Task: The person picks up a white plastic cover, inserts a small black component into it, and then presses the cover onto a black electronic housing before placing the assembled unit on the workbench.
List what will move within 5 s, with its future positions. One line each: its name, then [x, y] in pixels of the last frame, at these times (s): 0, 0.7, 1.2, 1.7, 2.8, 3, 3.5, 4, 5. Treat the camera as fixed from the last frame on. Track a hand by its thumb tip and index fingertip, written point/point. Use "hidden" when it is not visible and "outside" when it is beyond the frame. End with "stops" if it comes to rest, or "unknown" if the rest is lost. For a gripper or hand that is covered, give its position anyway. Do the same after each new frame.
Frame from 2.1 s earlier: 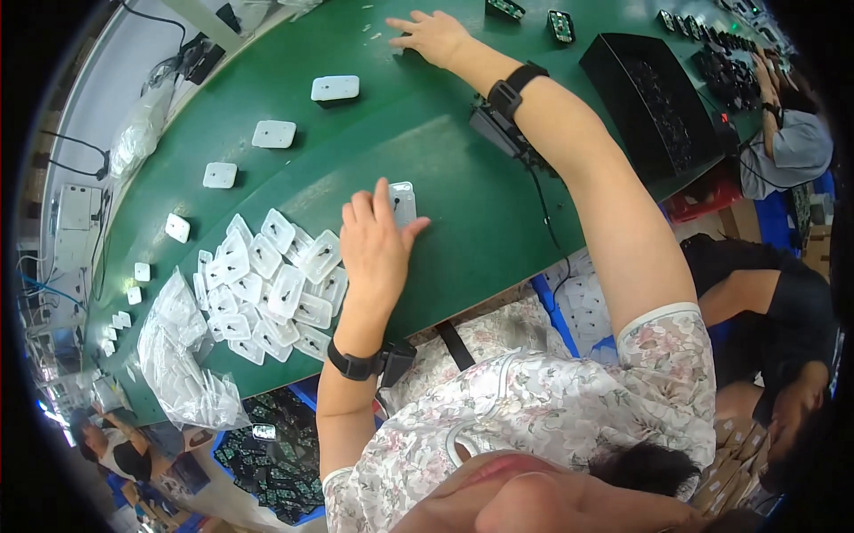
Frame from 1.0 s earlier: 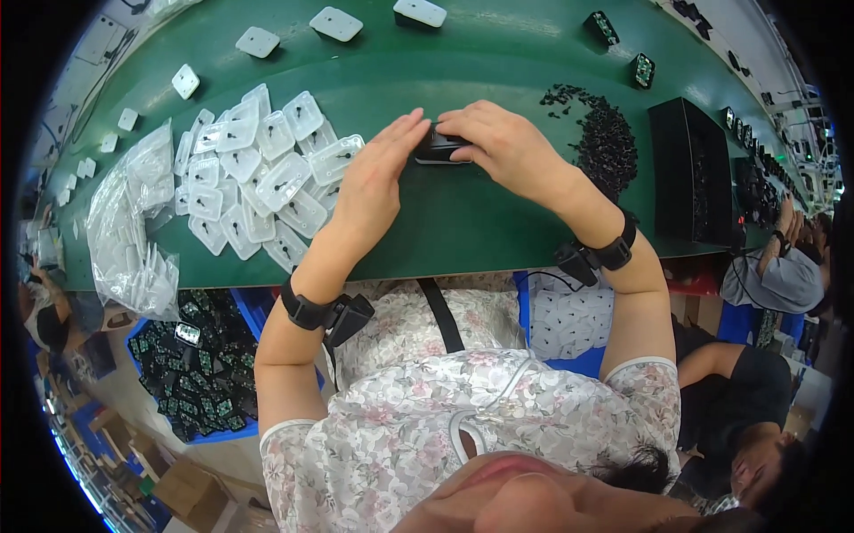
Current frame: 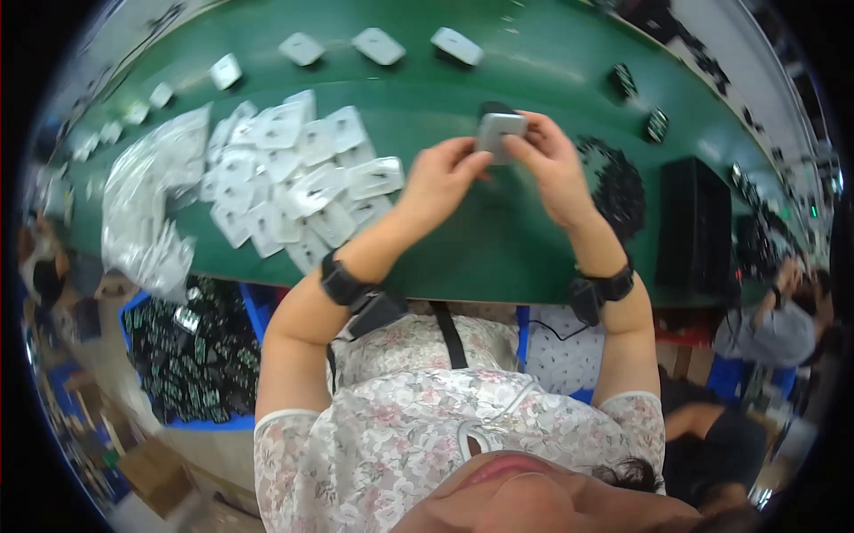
white plastic cover: [500, 137] [548, 73] [522, 64] stops
black electronic housing: [495, 123] [538, 80] [513, 73] stops
white plastic cover: hidden hidden hidden [458, 109] [484, 154] [484, 157] [493, 140] [491, 136] [456, 173]
black electronic housing: [622, 81] [622, 81] [622, 81] [622, 81] [622, 81] [622, 81] [622, 81] [622, 81] [593, 69]
small black pin: hidden hidden hidden hidden [488, 145] [489, 143] [484, 139] [485, 144] [457, 166]
left hand: [487, 158]/[482, 144] [148, 222]/[142, 215] [144, 199]/[141, 200] [433, 112]/[435, 73] [478, 148]/[482, 143] [476, 147]/[478, 145] [473, 146]/[478, 137] [480, 149]/[480, 143] [448, 144]/[451, 142]
right hand: [513, 135]/[508, 115] [565, 63]/[563, 61] [607, 96]/[608, 88] [614, 166]/[622, 167] [499, 147]/[503, 138] [504, 146]/[508, 137] [498, 153]/[506, 149] [492, 146]/[498, 146] [567, 67]/[586, 58]

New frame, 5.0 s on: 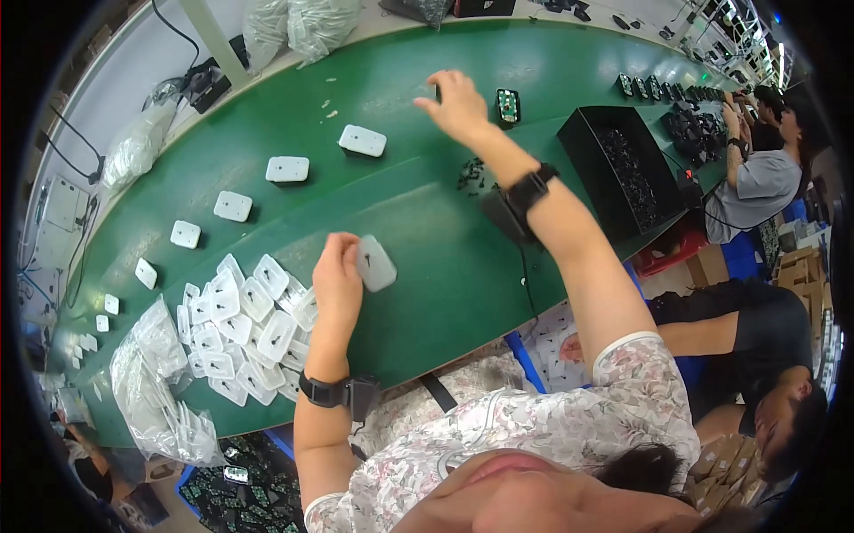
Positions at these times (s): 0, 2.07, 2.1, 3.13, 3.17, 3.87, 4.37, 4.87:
white plastic cover: [374, 263] hidden hidden [383, 142] [390, 134] [377, 129] stops
black electronic housing: [440, 92] [376, 264] [376, 259] [387, 149] [394, 142] [375, 141] stops
white plastic cover: hidden hidden hidden hidden hidden hidden [182, 366] [404, 250]
left hand: [351, 245]/[352, 242] [367, 280]/[351, 256] [366, 277]/[349, 256] [293, 291]/[272, 278] [267, 304]/[251, 293] [166, 387]/[166, 395] [163, 363]/[162, 364] [380, 242]/[385, 227]
right hand: [416, 108]/[428, 87] [386, 254]/[364, 233] [382, 253]/[361, 231] [413, 114]/[408, 102] [416, 110]/[412, 101] [444, 88]/[446, 78] [522, 161]/[526, 155] [496, 152]/[495, 143]

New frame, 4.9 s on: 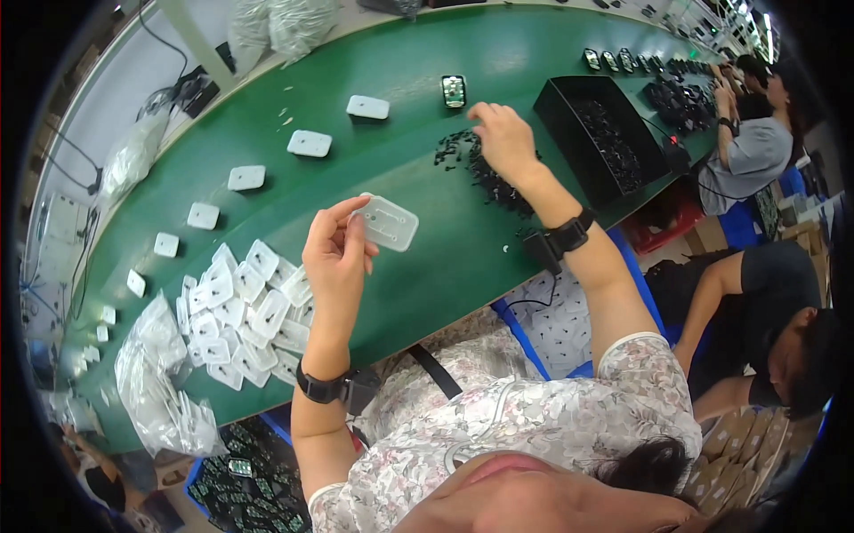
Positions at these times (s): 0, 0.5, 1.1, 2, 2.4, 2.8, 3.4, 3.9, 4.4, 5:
white plastic cover: [384, 223] [383, 231] [380, 233] [383, 207] [379, 202] [377, 202] [387, 207] [372, 218] [376, 239] [376, 237]
black electronic housing: [454, 91] [454, 91] [454, 91] [454, 91] [454, 91] [454, 91] [454, 91] [454, 91] [454, 91] [383, 137]
small black pin: hidden [369, 206] [370, 215] [375, 206] [374, 206] [370, 209] [365, 212] [362, 215] [370, 232] [373, 237]
left hand: [361, 216]/[365, 201] [369, 215]/[368, 210] [366, 222]/[366, 216] [370, 213]/[374, 208] [366, 212]/[369, 207] [369, 214]/[367, 216] [374, 215]/[370, 218] [340, 215]/[341, 210] [368, 221]/[352, 217] [371, 260]/[354, 226]
right hand: [475, 128]/[473, 119] [371, 197]/[380, 185] [382, 211]/[388, 205] [386, 199]/[391, 196] [386, 204]/[392, 197] [378, 209]/[388, 207] [384, 210]/[395, 193] [393, 131]/[411, 104] [387, 93]/[407, 77] [376, 142]/[373, 122]

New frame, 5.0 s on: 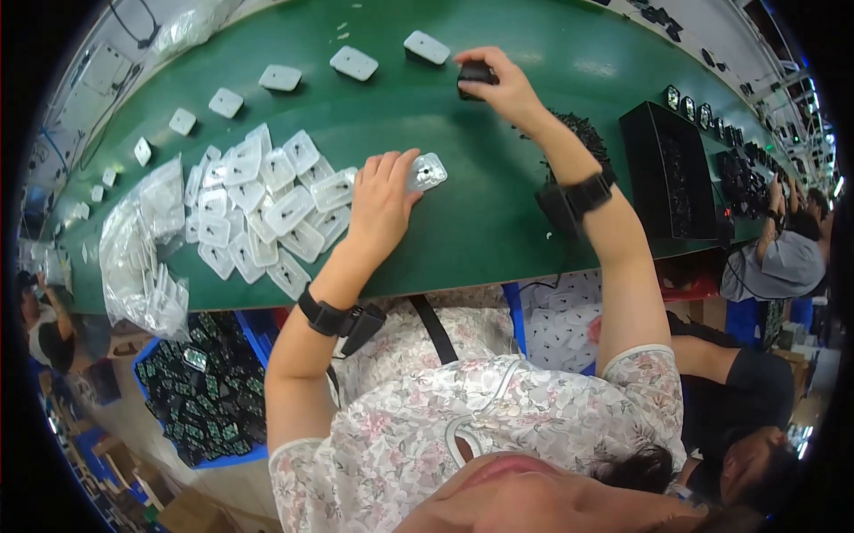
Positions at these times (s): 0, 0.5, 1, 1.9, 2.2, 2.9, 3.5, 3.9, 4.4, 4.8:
white plastic cover: [423, 173] [431, 187] [411, 196] [452, 127] [466, 106] [468, 45] stops
black electronic housing: [476, 79] [482, 195] [433, 191] [438, 178] [453, 103] [462, 58] stops
pile of small black pins: [579, 144] [579, 144] [579, 144] [579, 144] [579, 144] [579, 144] [543, 158] [534, 165] [567, 150] [551, 164]
left hand: [412, 192]/[411, 152] [416, 203]/[425, 169] [395, 206]/[406, 165] [421, 201]/[416, 161] [455, 144]/[447, 129] [365, 271]/[369, 242] [356, 283]/[356, 257] [305, 320]/[294, 300] [247, 335]/[216, 334] [246, 292]/[219, 284]
right hand: [463, 81]/[466, 62] [501, 208]/[503, 193] [463, 197]/[450, 174] [450, 173]/[441, 152] [467, 108]/[471, 81] [609, 105]/[602, 87] [563, 108]/[548, 91] [547, 118]/[529, 108] [611, 138]/[596, 121] [592, 89]/[571, 71]

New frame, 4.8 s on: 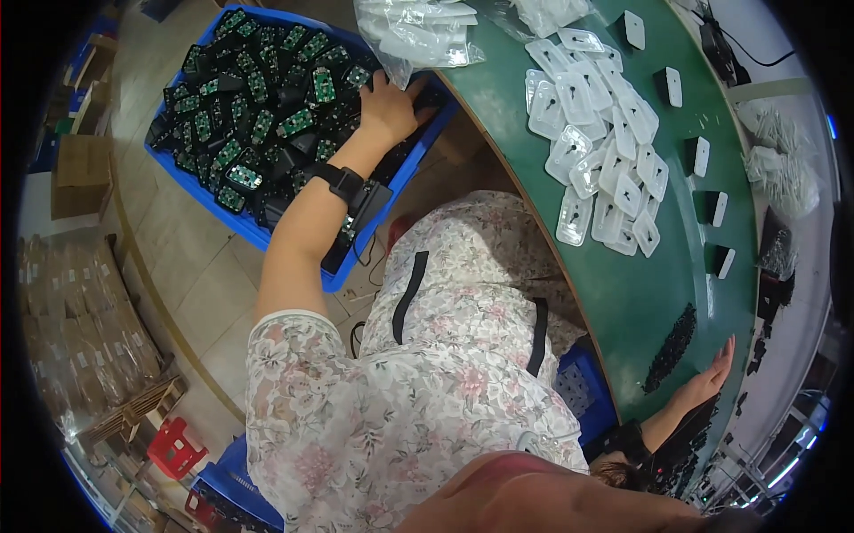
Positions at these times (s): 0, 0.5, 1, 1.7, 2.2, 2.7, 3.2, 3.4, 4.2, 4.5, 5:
bunch of black electronic housings: hidden hidden [382, 122] [292, 116] [256, 184] [286, 187] [617, 250] [685, 311] [677, 356] [684, 370] [684, 370]
black electronic housing: hidden hidden hidden hidden [369, 156] [377, 105] [721, 311] [699, 369] [674, 391] [684, 402] [636, 326]
black electronic housing: hidden hidden hidden hidden hidden [355, 159] [693, 325] [680, 376] [669, 390] stops
left hand: [428, 112]/[420, 75] [416, 121]/[411, 79] [392, 140]/[393, 102] [311, 110]/[294, 93] [222, 166]/[239, 146] [252, 159]/[279, 138] [662, 211]/[664, 213] [713, 288]/[700, 297] [681, 363]/[701, 341] [704, 364]/[720, 347] [661, 222]/[672, 215]
right hand: [728, 360]/[730, 338] [667, 295]/[662, 275] [589, 250]/[582, 238] [374, 174]/[384, 115] [371, 177]/[364, 147] [359, 115]/[382, 95] [716, 301]/[730, 307] [697, 363]/[709, 373] [671, 388]/[684, 397] [676, 402]/[687, 408] [620, 337]/[638, 327]

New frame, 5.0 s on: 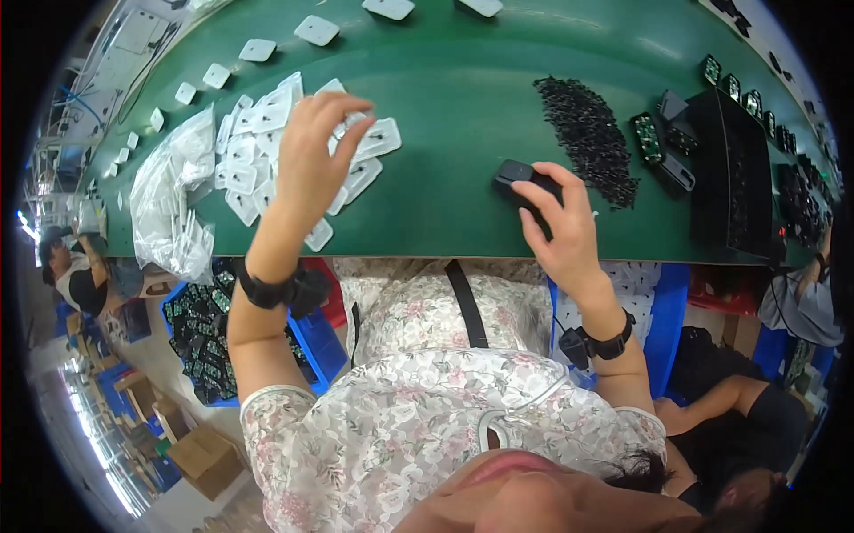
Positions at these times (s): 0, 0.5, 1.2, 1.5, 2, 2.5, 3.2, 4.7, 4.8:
black electronic housing: [526, 184] [521, 192] [470, 164] [472, 166] [482, 162] [502, 54] [559, 27] hidden hidden
white plastic cover: [375, 139] [384, 141] [447, 175] [464, 148] [494, 102] [523, 60] [570, 24] hidden hidden
white plastic cover: hidden [334, 104] [334, 104] [334, 104] [334, 104] [334, 104] [352, 92] [465, 173] [464, 174]
black electronic housing: [670, 105] [670, 105] [670, 105] [670, 105] [670, 105] [670, 105] hidden [522, 178] [513, 174]
left hand: [371, 119]/[368, 100] [388, 158]/[393, 118] [415, 171]/[455, 137] [413, 184]/[461, 151] [454, 188]/[463, 149] [498, 119]/[487, 101] [366, 99]/[333, 90] [442, 184]/[457, 140] [438, 181]/[451, 137]
right hand: [529, 209]/[524, 183] [533, 207]/[533, 172] [488, 173]/[476, 143] [485, 177]/[472, 146] [489, 169]/[482, 134] [519, 72]/[521, 49] [576, 3]/[580, 4] [541, 203]/[535, 161] [534, 199]/[526, 156]

